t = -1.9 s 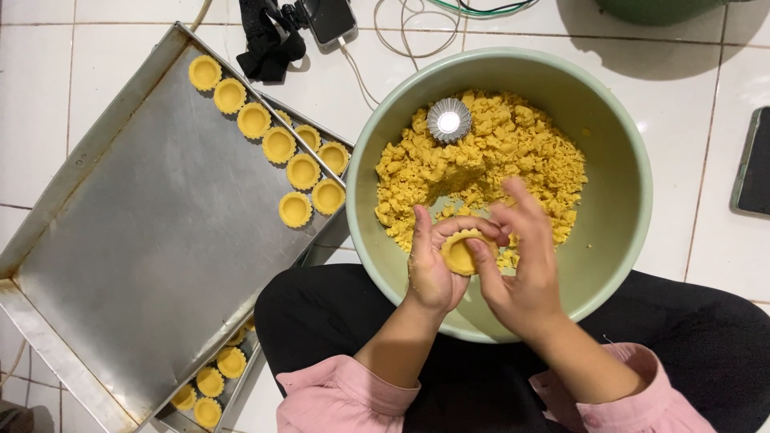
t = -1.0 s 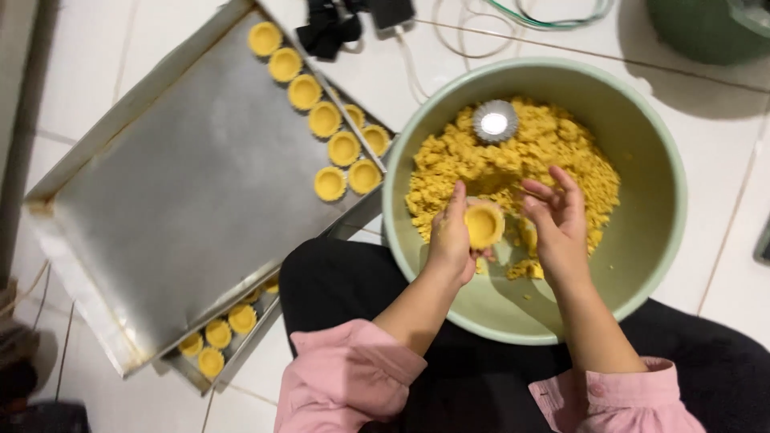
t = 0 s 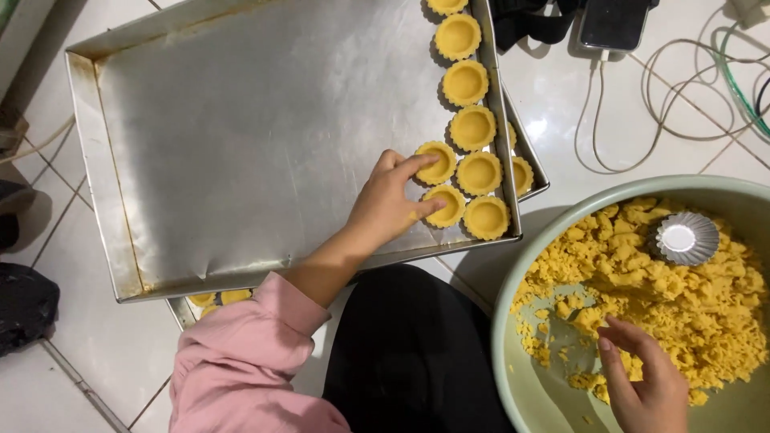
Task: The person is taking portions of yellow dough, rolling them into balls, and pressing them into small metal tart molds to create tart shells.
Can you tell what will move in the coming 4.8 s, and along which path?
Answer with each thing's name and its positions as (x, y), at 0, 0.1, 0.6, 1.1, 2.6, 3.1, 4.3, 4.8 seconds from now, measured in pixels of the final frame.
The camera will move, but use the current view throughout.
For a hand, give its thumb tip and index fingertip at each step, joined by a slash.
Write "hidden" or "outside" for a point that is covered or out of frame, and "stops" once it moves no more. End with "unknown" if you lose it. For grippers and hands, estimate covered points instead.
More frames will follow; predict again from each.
portion of yellow dough: hidden hidden hidden hidden (555, 356) hidden (640, 351) (664, 366)
left hand: (442, 204)/(435, 161) (440, 202)/(436, 169) (507, 207)/(502, 171) (669, 287)/(669, 262) (651, 254)/(653, 240) (646, 250)/(643, 232) (630, 298)/(636, 271) outside/(711, 351)
right hand: (603, 348)/(612, 328) (601, 348)/(607, 327) (584, 337)/(587, 313) (604, 321)/(595, 288) (566, 368)/(589, 323) (540, 385)/(524, 341) (674, 384)/(691, 331) (604, 387)/(664, 348)

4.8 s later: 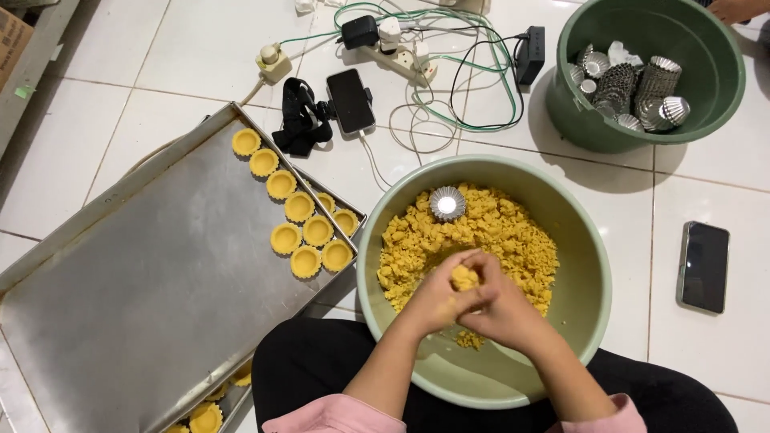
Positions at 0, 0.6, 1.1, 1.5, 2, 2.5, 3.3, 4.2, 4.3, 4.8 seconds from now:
fluted metal tart mold: hidden hidden hidden hidden (459, 253) (466, 254) (466, 263) (473, 269) stops
portion of yellow dough: (464, 278) (483, 282) hidden hidden hidden (468, 259) (465, 256) (474, 264) (473, 257) (470, 262)
left hand: (496, 296)/(480, 253) (445, 243)/(447, 241) (460, 248)/(480, 235) (398, 245)/(424, 248) (452, 247)/(454, 233) (445, 244)/(461, 232) (465, 262)/(463, 247) (464, 267)/(474, 248) (463, 265)/(471, 241) (468, 268)/(466, 251)
right hand: (453, 317)/(468, 269) (479, 291)/(471, 271) (437, 302)/(443, 246) (459, 264)/(459, 281) (473, 276)/(469, 258) (469, 269)/(477, 234) (478, 256)/(476, 243) (477, 264)/(478, 251) (476, 257)/(481, 247) (476, 259)/(473, 245)

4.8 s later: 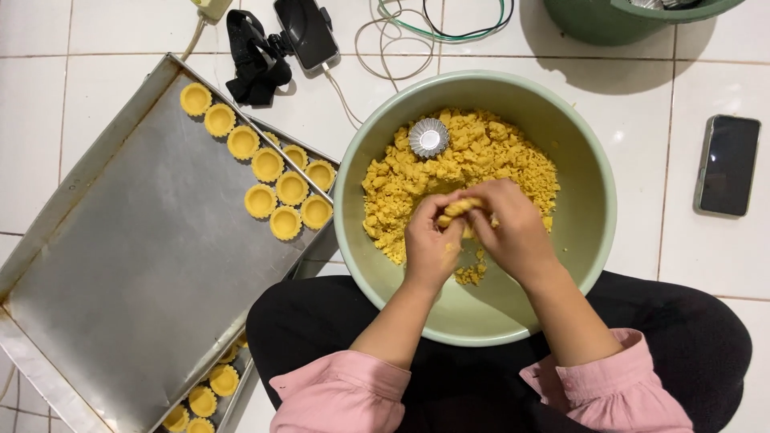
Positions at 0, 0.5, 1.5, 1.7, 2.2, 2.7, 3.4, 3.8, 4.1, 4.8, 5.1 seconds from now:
fluted metal tart mold: (463, 216) (469, 219) (473, 213) (471, 215) (465, 217) (449, 219) (453, 224) (454, 224) (448, 222) (454, 226) (455, 218)
portion of yellow dough: (462, 210) (469, 213) (473, 206) (471, 208) (465, 213) (449, 215) (453, 219) (454, 224) (448, 222) (454, 226) (455, 215)
left hand: (461, 218)/(458, 198) (471, 221)/(465, 199) (467, 217)/(466, 196) (466, 222)/(472, 199) (463, 223)/(463, 192) (462, 220)/(463, 201) (476, 225)/(474, 203) (459, 217)/(459, 199) (449, 221)/(457, 195) (463, 219)/(460, 203) (469, 225)/(464, 197)
right hand: (469, 206)/(463, 191) (482, 209)/(477, 198) (480, 206)/(479, 194) (473, 209)/(479, 194) (471, 221)/(483, 186) (442, 317)/(426, 248) (429, 340)/(415, 269) (456, 258)/(471, 172) (443, 291)/(446, 218) (463, 266)/(485, 179) (442, 321)/(421, 246)

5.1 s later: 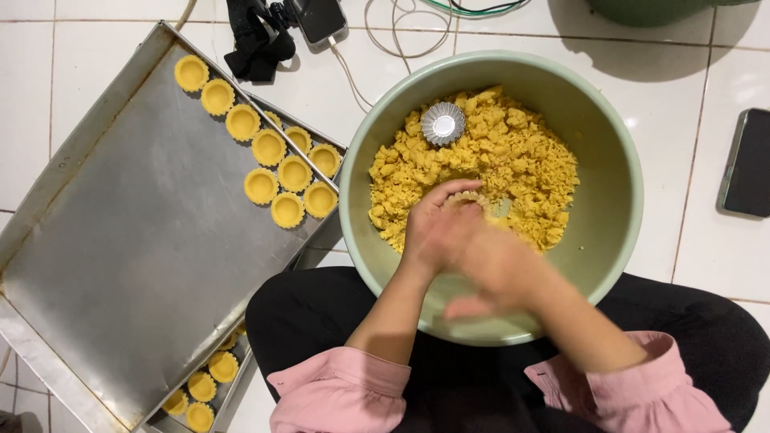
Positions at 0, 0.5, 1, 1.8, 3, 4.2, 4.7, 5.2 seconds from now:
fluted metal tart mold: (464, 208) (462, 211) (459, 212) (451, 206) (478, 211) (475, 215) (477, 220) (472, 227)
portion of yellow dough: (464, 204) (462, 211) (459, 212) (451, 206) (478, 206) (475, 211) (477, 220) (472, 227)
left hand: (479, 216)/(474, 185) (471, 212)/(468, 184) (471, 201)/(465, 177) (467, 199)/(455, 184) (472, 213)/(477, 177) (467, 219)/(478, 175) (464, 226)/(484, 182) (469, 234)/(485, 191)
right hand: (447, 315)/(427, 237) (430, 333)/(404, 257) (439, 340)/(414, 271) (456, 279)/(467, 197) (478, 202)/(478, 185) (476, 203)/(479, 193) (474, 212)/(480, 200) (473, 221)/(480, 206)

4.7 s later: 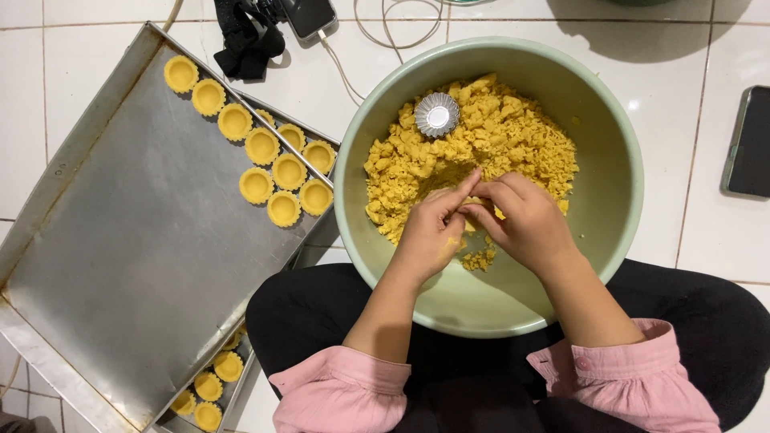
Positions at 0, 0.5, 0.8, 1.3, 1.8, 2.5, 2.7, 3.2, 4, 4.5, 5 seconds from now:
fluted metal tart mold: (473, 213) (468, 220) (462, 216) (478, 256) (487, 243) (484, 258) (480, 251) (465, 245) (465, 240) (454, 218) (177, 184)
portion of yellow dough: (473, 213) (468, 220) (462, 216) (473, 228) (487, 243) (480, 260) (480, 248) (465, 245) (465, 240) (454, 218) (177, 184)
left hand: (460, 219)/(478, 174) (465, 227)/(480, 183) (461, 211)/(468, 181) (487, 281)/(513, 219) (458, 206)/(502, 179) (496, 280)/(503, 209) (445, 209)/(500, 183) (420, 196)/(489, 212) (411, 187)/(494, 215) (413, 174)/(463, 201) (165, 205)/(146, 179)
right hand: (470, 204)/(475, 192) (468, 213)/(476, 199) (463, 246)/(468, 169) (549, 188)/(550, 152) (545, 240)/(507, 157) (479, 302)/(448, 182) (458, 253)/(456, 179) (467, 233)/(467, 214) (462, 245)/(511, 166) (504, 174)/(483, 174) (453, 204)/(453, 194)

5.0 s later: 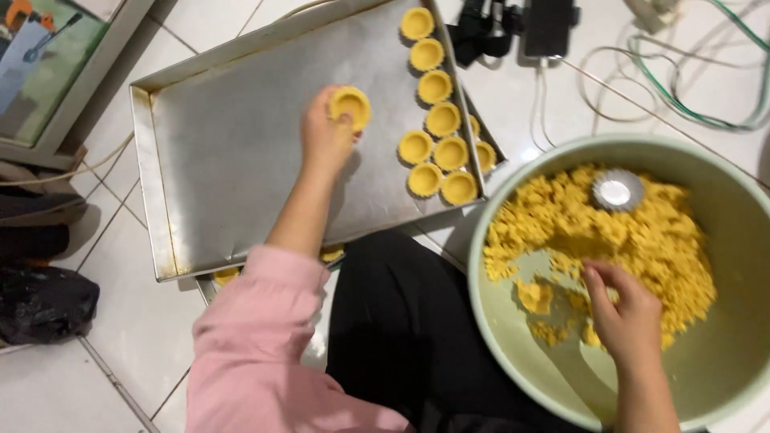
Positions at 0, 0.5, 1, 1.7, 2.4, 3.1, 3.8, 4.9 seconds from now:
fluted metal tart mold: (348, 109) (403, 124) (419, 119) stops
portion of yellow dough: (348, 109) (403, 124) (419, 119) stops
light green basin of dough: (632, 291) (632, 291) (632, 291) (672, 269) (633, 226) (646, 251) (615, 261) (619, 243)
large metal baking tray: (303, 135) (303, 135) (303, 135) (303, 135) (303, 135) (303, 135) (305, 118) (315, 124)
left hand: (343, 121)/(346, 91) (386, 121)/(378, 101) (316, 167)/(316, 151) (503, 326)/(514, 307) (517, 303)/(526, 294) (442, 262)/(441, 247) (427, 184)/(424, 168) (416, 219)/(421, 219)
right hand: (588, 276)/(589, 267) (586, 281)/(588, 279) (567, 295)/(567, 282) (564, 311)/(574, 327) (514, 276)/(522, 280) (545, 292)/(540, 300) (523, 321)/(532, 327) (520, 305)/(526, 311)

